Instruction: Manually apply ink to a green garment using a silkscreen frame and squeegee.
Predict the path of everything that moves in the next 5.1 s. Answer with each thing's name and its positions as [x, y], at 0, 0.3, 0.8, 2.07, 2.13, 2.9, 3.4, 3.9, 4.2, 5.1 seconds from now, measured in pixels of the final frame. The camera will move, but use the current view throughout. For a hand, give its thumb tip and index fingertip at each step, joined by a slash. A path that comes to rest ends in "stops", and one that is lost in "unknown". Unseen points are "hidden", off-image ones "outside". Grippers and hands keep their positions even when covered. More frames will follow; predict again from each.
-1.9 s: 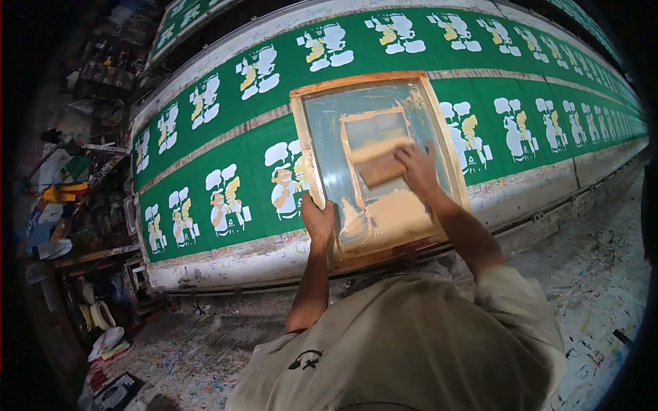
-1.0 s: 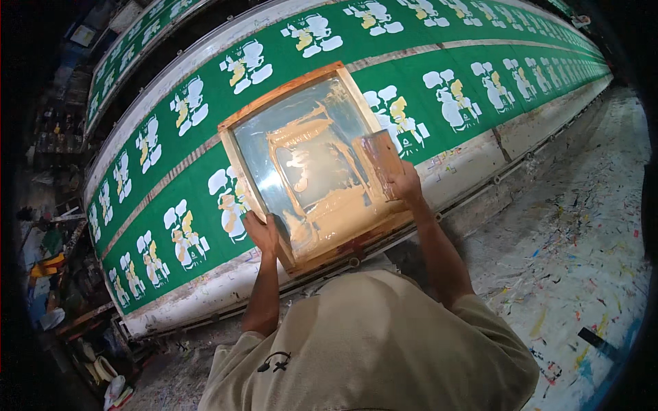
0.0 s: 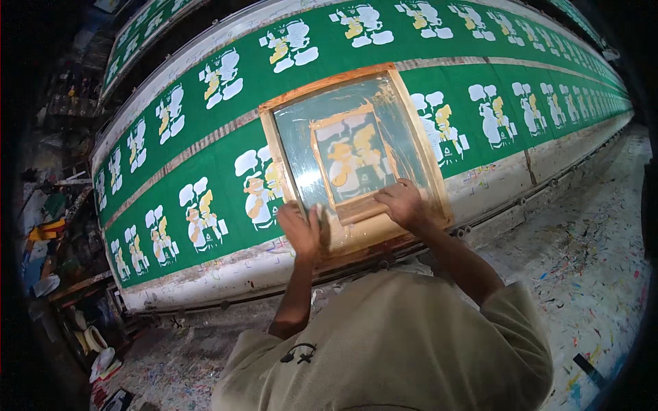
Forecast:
wooden silkscreen frame: [353, 159] [353, 163] [387, 138] [435, 130] [435, 130] [460, 121] [496, 118] [502, 113] [502, 113] [510, 107]
wooden squeegee: [368, 208] [367, 175] [448, 136] [441, 179] [449, 179] [503, 129] [528, 136] [480, 113] [502, 161] [544, 121]
left hand: [315, 211]/[300, 205] [304, 209]/[290, 205] [340, 173]/[324, 173] [418, 183]/[403, 177] [397, 176]/[379, 174] [414, 148]/[396, 148] [451, 157]/[440, 150] [475, 117]/[468, 110] [494, 169]/[484, 159] [474, 133]/[461, 127]
right hand: [388, 206]/[379, 200] [387, 169]/[378, 166] [455, 145]/[453, 143] [465, 178]/[460, 171] [465, 180]/[460, 174] [507, 135]/[501, 132] [531, 145]/[526, 143] [488, 111]/[487, 108] [514, 158]/[511, 152] [546, 127]/[541, 123]

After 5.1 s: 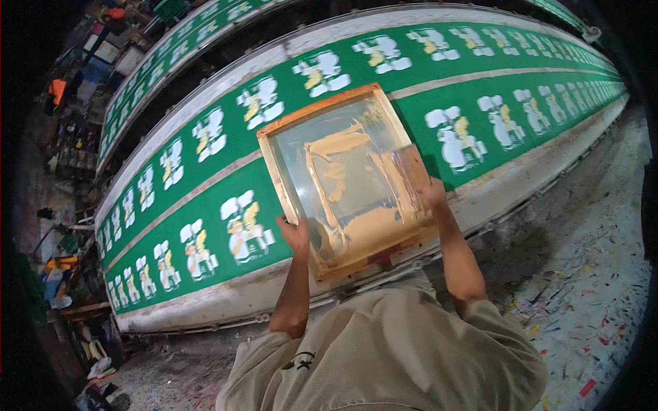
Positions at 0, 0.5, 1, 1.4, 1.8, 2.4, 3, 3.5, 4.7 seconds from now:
wooden silkscreen frame: [347, 177] [392, 169] [389, 169] [389, 169] [396, 173] [449, 139] [454, 146] [454, 146] [491, 128]
wooden squeegee: [413, 177] [447, 183] [382, 166] [409, 209] [391, 153] [493, 142] [447, 132] [470, 184] [528, 137]
left hand: [301, 219]/[287, 215] [344, 218]/[335, 215] [371, 176]/[362, 168] [356, 215]/[341, 211] [350, 210]/[331, 207] [413, 173]/[400, 170] [444, 131]/[435, 125] [464, 193]/[452, 187] [473, 157]/[465, 154]
right hand: [413, 185]/[412, 180] [449, 196]/[451, 186] [397, 163]/[398, 160] [425, 208]/[421, 204] [409, 153]/[400, 147] [496, 151]/[498, 149] [460, 133]/[458, 129] [480, 178]/[478, 172] [531, 145]/[529, 141]

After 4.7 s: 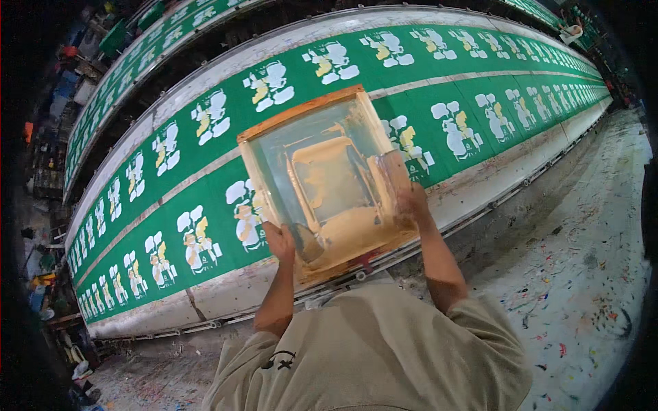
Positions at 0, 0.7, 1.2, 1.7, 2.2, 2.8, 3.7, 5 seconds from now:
wooden silkscreen frame: [329, 180] [328, 186] [329, 189] [334, 189] [396, 158] [397, 159] [403, 156] [456, 137]
wooden squeegee: [396, 182] [321, 174] [344, 237] [372, 174] [454, 159] [382, 130] [401, 138] [441, 115]
left hand: [285, 226]/[275, 223] [311, 186]/[302, 177] [286, 236]/[274, 234] [289, 227]/[272, 221] [358, 199]/[345, 194] [378, 134]/[367, 131] [366, 192]/[349, 192] [441, 121]/[431, 117]
right hand: [398, 193]/[399, 187] [334, 170]/[332, 165] [361, 229]/[357, 226] [383, 174]/[382, 158] [458, 170]/[458, 168] [397, 128]/[394, 127] [418, 141]/[413, 131] [450, 113]/[448, 111]

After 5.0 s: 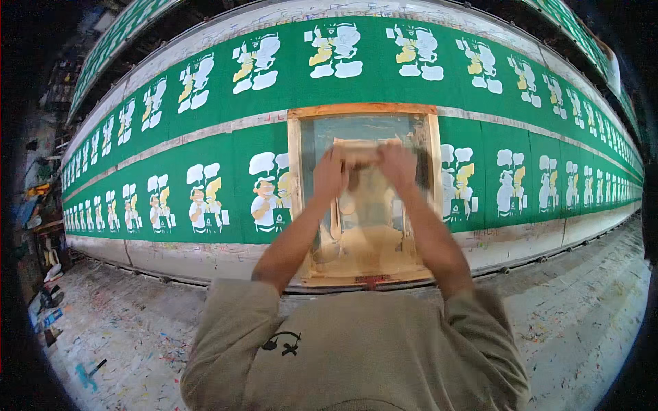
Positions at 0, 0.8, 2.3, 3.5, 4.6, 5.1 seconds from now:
wooden silkscreen frame: [366, 191] [369, 192] [443, 189] [483, 178] [501, 184] [501, 186]
wooden squeegee: [362, 155] [373, 189] [441, 190] [518, 190] [501, 229] [503, 207]
left hand: [352, 165]/[343, 154] [308, 215]/[295, 207] [427, 201]/[423, 184] [446, 190]/[436, 181] [495, 236]/[491, 219] [461, 211]/[452, 203]
right hand: [381, 155]/[380, 151] [391, 192]/[388, 182] [453, 190]/[454, 186] [521, 196]/[519, 193] [509, 222]/[510, 218] [513, 208]/[514, 201]

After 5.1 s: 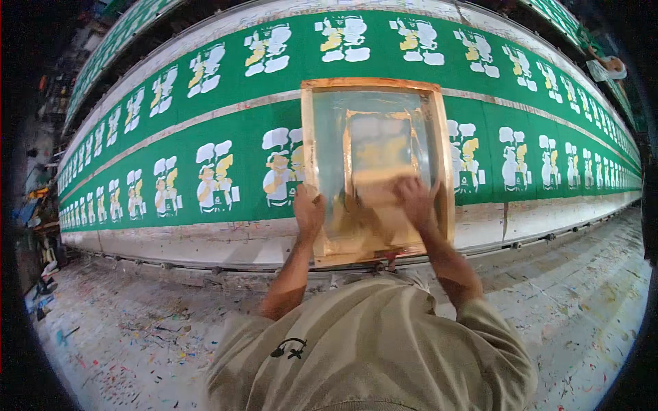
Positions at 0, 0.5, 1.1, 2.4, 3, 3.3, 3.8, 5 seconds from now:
wooden silkscreen frame: [378, 166] [400, 156] [452, 163] [457, 167] [498, 163] [510, 165] [510, 165] [541, 163]
wooden squeegee: [383, 191] [462, 174] [485, 194] [463, 143] [537, 191] [515, 188] [507, 205] [564, 176]
left hand: [320, 197]/[307, 190] [343, 178]/[328, 173] [406, 191]/[395, 180] [411, 183]/[398, 176] [463, 182]/[455, 173] [508, 188]/[500, 169] [501, 215]/[495, 199] [516, 173]/[510, 166]
right hand: [401, 192]/[400, 184] [467, 182]/[466, 180] [491, 204]/[498, 198] [475, 153]/[475, 147] [537, 194]/[535, 190] [526, 197]/[527, 188] [516, 202]/[517, 198] [564, 182]/[563, 183]

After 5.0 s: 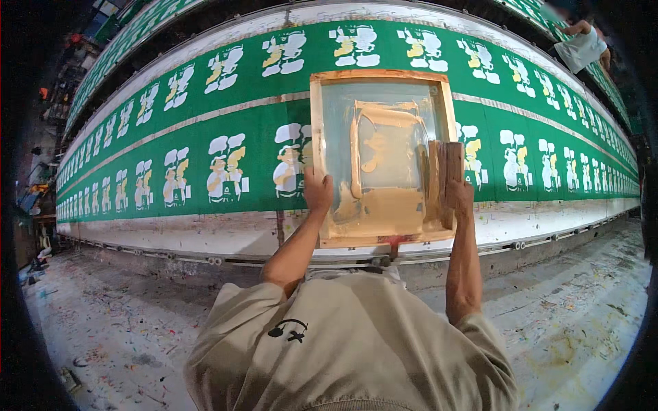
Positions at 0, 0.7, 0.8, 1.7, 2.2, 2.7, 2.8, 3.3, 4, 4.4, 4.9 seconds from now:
wooden silkscreen frame: [386, 156] [385, 161] [385, 161] [388, 159] [457, 155] [467, 161] [467, 161] [467, 161] [465, 167] [514, 164] [520, 167]
wooden squeegee: [451, 173] [384, 123] [376, 152] [395, 137] [504, 174] [481, 185] [462, 158] [462, 205] [482, 163] [546, 176] [515, 178]
left hand: [325, 175]/[315, 167] [375, 124]/[367, 119] [370, 158]/[360, 144] [332, 182]/[319, 173] [408, 170]/[396, 162] [440, 176]/[428, 163] [461, 152]/[452, 144] [448, 214]/[444, 198] [415, 180]/[404, 170] [472, 175]/[463, 169] [513, 174]/[507, 163]
right hand: [451, 181]/[450, 183] [397, 125]/[398, 123] [396, 149]/[395, 147] [409, 147]/[410, 142] [505, 182]/[503, 180] [493, 193]/[495, 180] [480, 162]/[477, 156] [477, 201]/[475, 196] [494, 173]/[495, 164] [546, 185]/[542, 184] [527, 184]/[526, 178]

